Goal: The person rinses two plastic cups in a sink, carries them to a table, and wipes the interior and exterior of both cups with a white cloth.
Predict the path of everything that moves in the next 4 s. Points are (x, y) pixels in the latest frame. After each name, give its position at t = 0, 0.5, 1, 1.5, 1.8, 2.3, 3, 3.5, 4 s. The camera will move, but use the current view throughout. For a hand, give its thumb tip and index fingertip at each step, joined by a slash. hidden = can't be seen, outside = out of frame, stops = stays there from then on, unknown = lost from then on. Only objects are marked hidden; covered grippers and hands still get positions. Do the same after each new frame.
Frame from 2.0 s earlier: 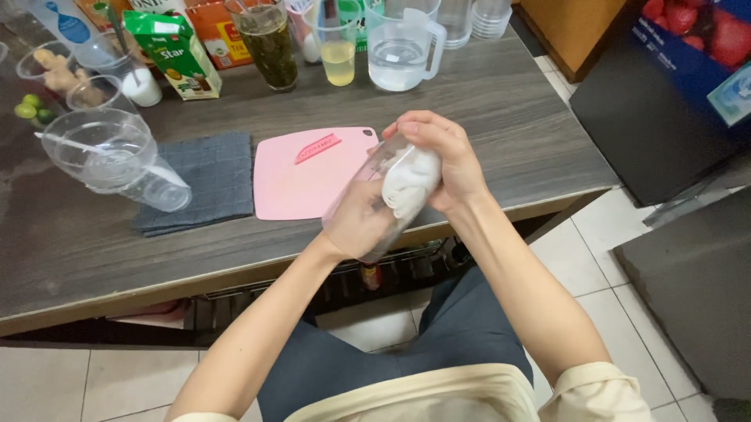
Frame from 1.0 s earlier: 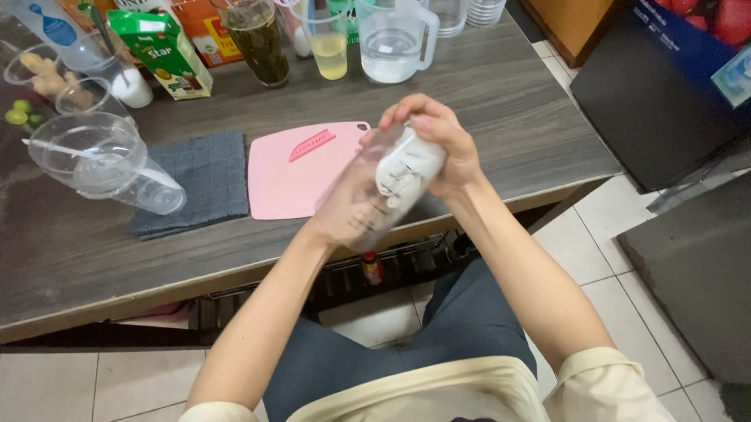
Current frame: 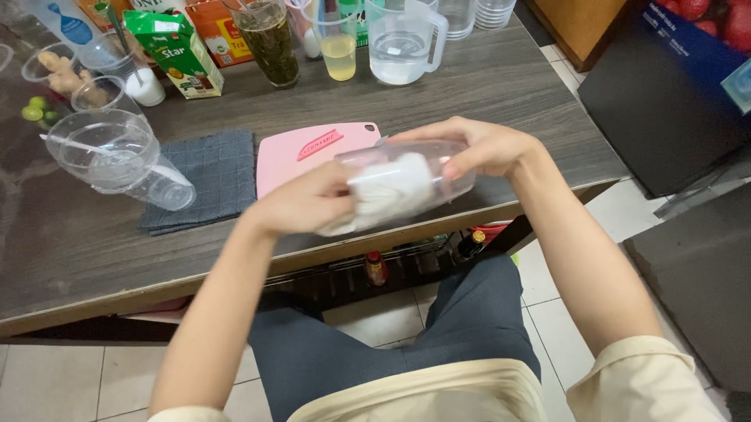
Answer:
tall clear plastic shaker cup: (406, 178) (370, 89) (398, 97) (386, 133) (400, 111) (367, 95) (387, 133) (362, 121) (360, 154)
white cloth: (385, 192) (338, 117) (360, 126) (333, 140) (344, 139) (304, 109) (331, 121) (359, 185) (293, 142)
left hand: (348, 183)/(365, 173) (380, 140)/(352, 109) (403, 151)/(351, 107) (321, 85)/(394, 89) (324, 102)/(368, 85) (322, 137)/(327, 106) (303, 149)/(348, 105) (294, 182)/(361, 118) (260, 152)/(310, 99)
right hand: (443, 176)/(389, 144) (385, 151)/(417, 92) (384, 103)/(419, 85) (373, 136)/(423, 99) (437, 79)/(416, 55) (301, 133)/(376, 66) (430, 72)/(390, 73) (361, 134)/(419, 122) (335, 205)/(400, 175)

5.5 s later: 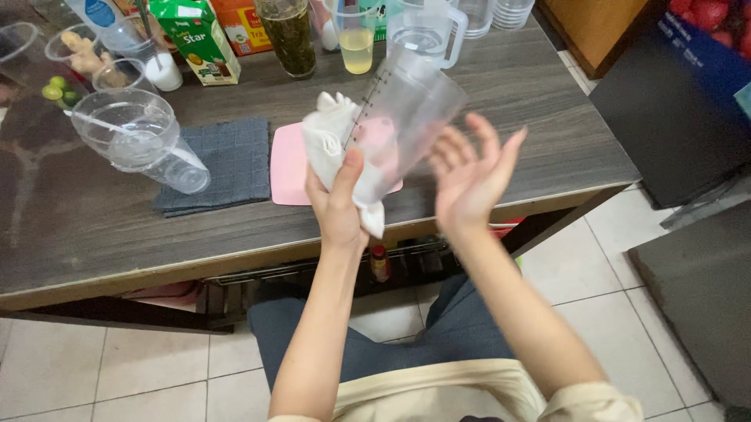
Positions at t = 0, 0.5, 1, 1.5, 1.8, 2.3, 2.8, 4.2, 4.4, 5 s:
tall clear plastic shaker cup: (401, 123) (415, 136) (417, 136) (396, 133) (415, 139) (410, 179) (390, 223) (384, 62) (364, 60) (321, 59)
white cloth: (336, 147) (407, 144) (401, 59) (365, 84) (343, 80) (385, 171) (423, 221) (257, 159) (245, 161) (247, 171)
left hand: (359, 146)/(338, 128) (432, 190)/(435, 161) (406, 70)/(403, 106) (366, 73)/(374, 70) (317, 44)/(322, 3) (378, 198)/(385, 189) (418, 247)/(427, 244) (221, 134)/(251, 89) (209, 146)/(238, 112) (209, 156)/(237, 122)
right hand: (523, 133)/(469, 114) (454, 107)/(417, 103) (442, 127)/(391, 114) (372, 208)/(419, 96) (410, 193)/(439, 98) (423, 234)/(400, 141) (419, 269)/(376, 185) (379, 116)/(413, 25) (337, 104)/(397, 43) (301, 94)/(352, 34)

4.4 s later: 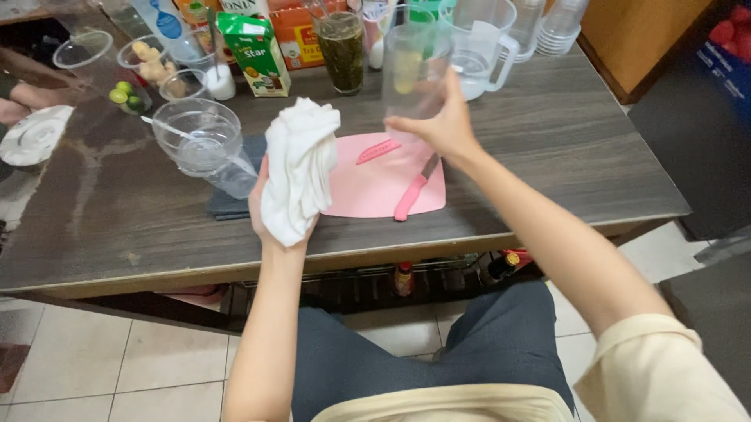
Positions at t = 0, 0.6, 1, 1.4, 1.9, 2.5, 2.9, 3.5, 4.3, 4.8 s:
tall clear plastic shaker cup: (417, 80) (372, 76) stops
white cloth: (298, 170) (298, 179) (312, 189) (310, 205) (302, 193) (321, 157) (312, 167) (358, 144) (417, 155) (408, 167)
clear domed shaker lid: (198, 134) (198, 134) (198, 134) (198, 134) (223, 80) (344, 147) (336, 153) (406, 157) (443, 180) (434, 166)
left hand: (267, 154)/(296, 124) (266, 163)/(293, 132) (276, 165)/(300, 140) (280, 170)/(304, 152) (262, 173)/(279, 148) (286, 150)/(315, 122) (279, 141)/(315, 130) (329, 120)/(368, 99) (409, 126)/(403, 184) (410, 108)/(402, 152)
right hand: (389, 120)/(448, 64) (350, 108)/(403, 54) (347, 91)/(356, 84) (218, 161)/(213, 154) (246, 92)/(243, 91) (346, 190)/(341, 185) (334, 196)/(329, 189) (430, 131)/(429, 148) (442, 121)/(466, 171) (435, 101)/(443, 144)

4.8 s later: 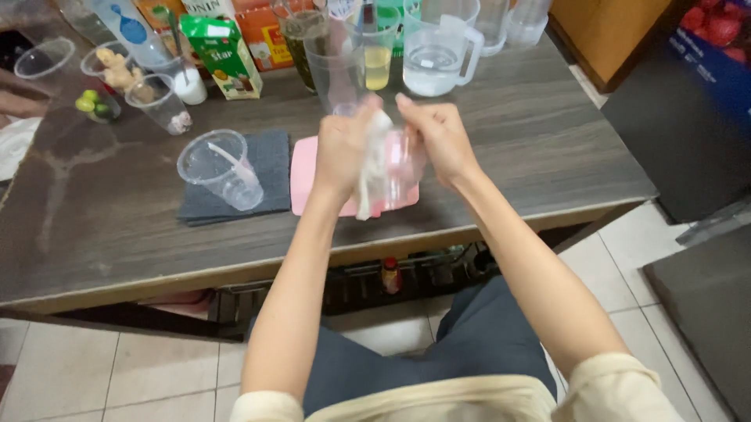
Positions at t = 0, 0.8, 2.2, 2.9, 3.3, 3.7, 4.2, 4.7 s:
white cloth: (373, 164) (363, 168) (413, 152) (424, 148) (422, 166) (418, 171) (417, 171) (408, 166)
clear domed shaker lid: (399, 162) (390, 171) (425, 156) (427, 153) (431, 148) (428, 145) (426, 146) (441, 138)
left hand: (372, 105)/(367, 149) (377, 112)/(369, 159) (435, 170)/(432, 147) (411, 154)/(436, 135) (432, 163)/(447, 136) (425, 167)/(435, 144) (427, 172)/(434, 148) (426, 156)/(422, 136)
right hand: (397, 97)/(408, 140) (397, 98)/(394, 148) (435, 113)/(410, 136) (433, 115)/(416, 139) (440, 111)/(415, 133) (439, 103)/(420, 126) (438, 104)/(418, 128) (451, 107)/(443, 120)

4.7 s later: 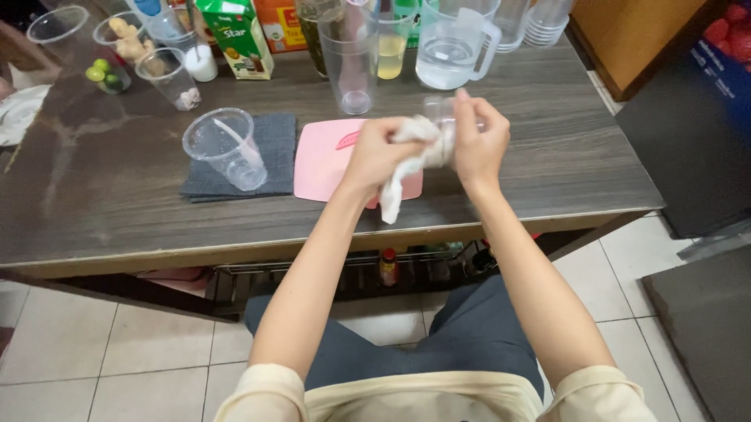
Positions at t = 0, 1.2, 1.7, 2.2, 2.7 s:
white cloth: (413, 155) (422, 158) (398, 179) (407, 143) (379, 163)
clear domed shaker lid: (448, 129) (450, 145) (447, 131) (461, 130) (472, 130)
left hand: (432, 146)/(429, 126) (423, 154)/(431, 130) (438, 153)/(409, 157) (424, 143)/(401, 163) (391, 124)/(400, 128)
right hand: (461, 98)/(452, 111) (464, 106)/(455, 136) (465, 101)/(471, 156) (503, 107)/(450, 80) (468, 144)/(490, 79)

